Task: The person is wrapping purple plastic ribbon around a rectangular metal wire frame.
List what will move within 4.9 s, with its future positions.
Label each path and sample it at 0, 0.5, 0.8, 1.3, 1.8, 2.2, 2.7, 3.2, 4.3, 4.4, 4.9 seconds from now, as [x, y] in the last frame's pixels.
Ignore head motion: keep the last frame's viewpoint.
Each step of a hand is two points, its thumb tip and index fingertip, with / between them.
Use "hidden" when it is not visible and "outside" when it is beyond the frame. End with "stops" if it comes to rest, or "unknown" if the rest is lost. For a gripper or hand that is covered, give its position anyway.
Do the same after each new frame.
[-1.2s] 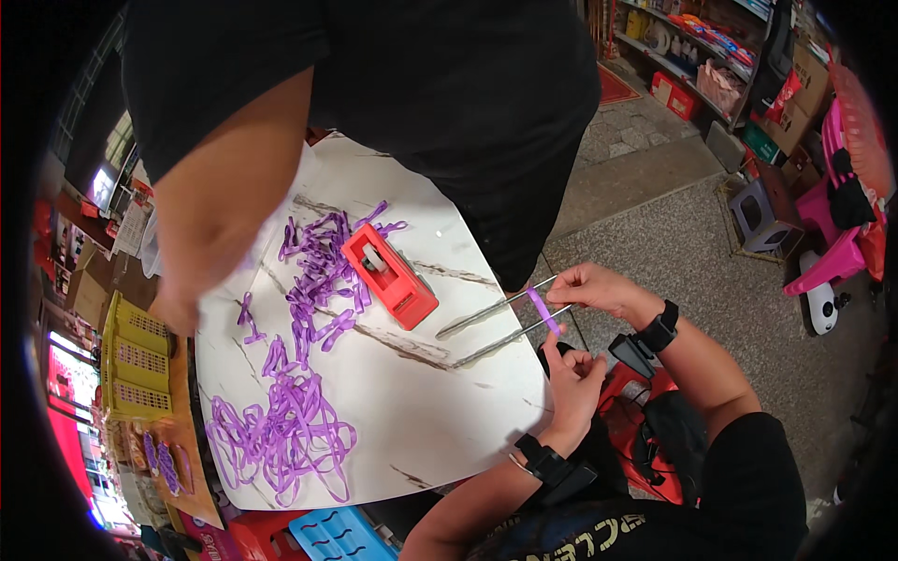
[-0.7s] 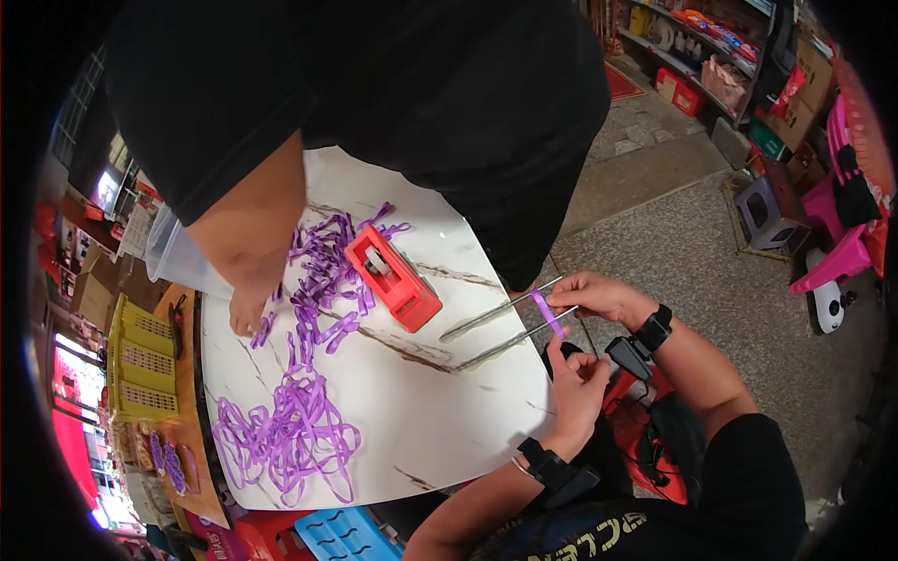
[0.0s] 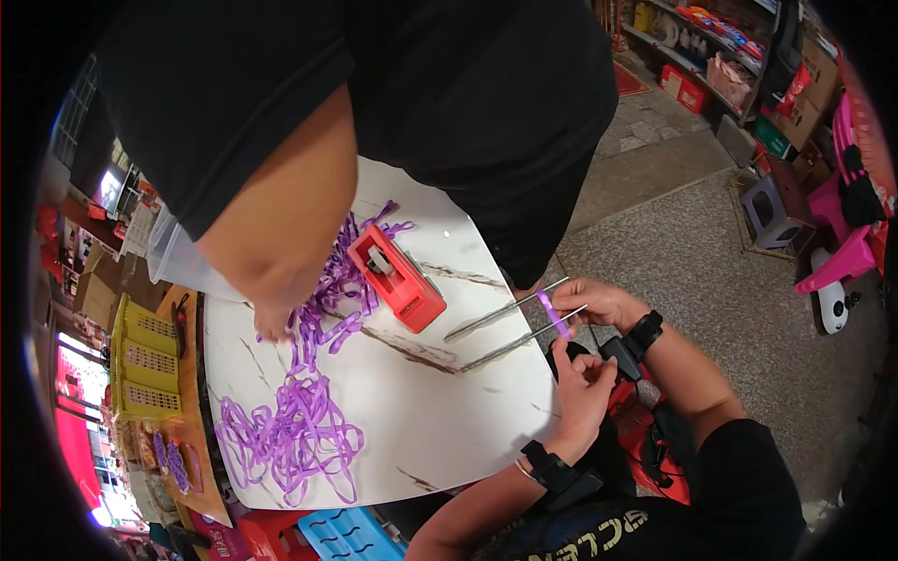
right hand: [551, 301]/[554, 312] [543, 309]/[534, 315] [549, 312]/[537, 317] [548, 311]/[540, 318] [543, 300]/[568, 291] [548, 302]/[560, 294] [561, 299]/[570, 299] [557, 301]/[564, 308] [553, 302]/[540, 310] [558, 297]/[543, 308] [545, 302]/[548, 313]

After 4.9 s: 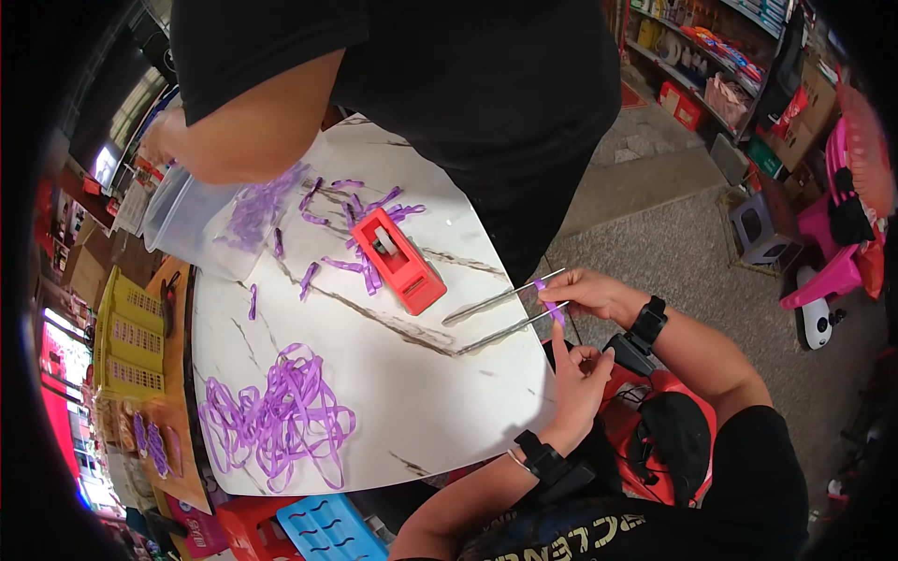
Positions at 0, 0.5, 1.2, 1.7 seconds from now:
left hand: [608, 353]/[563, 323] [537, 278]/[533, 266] [529, 283]/[528, 280] [535, 285]/[533, 282]

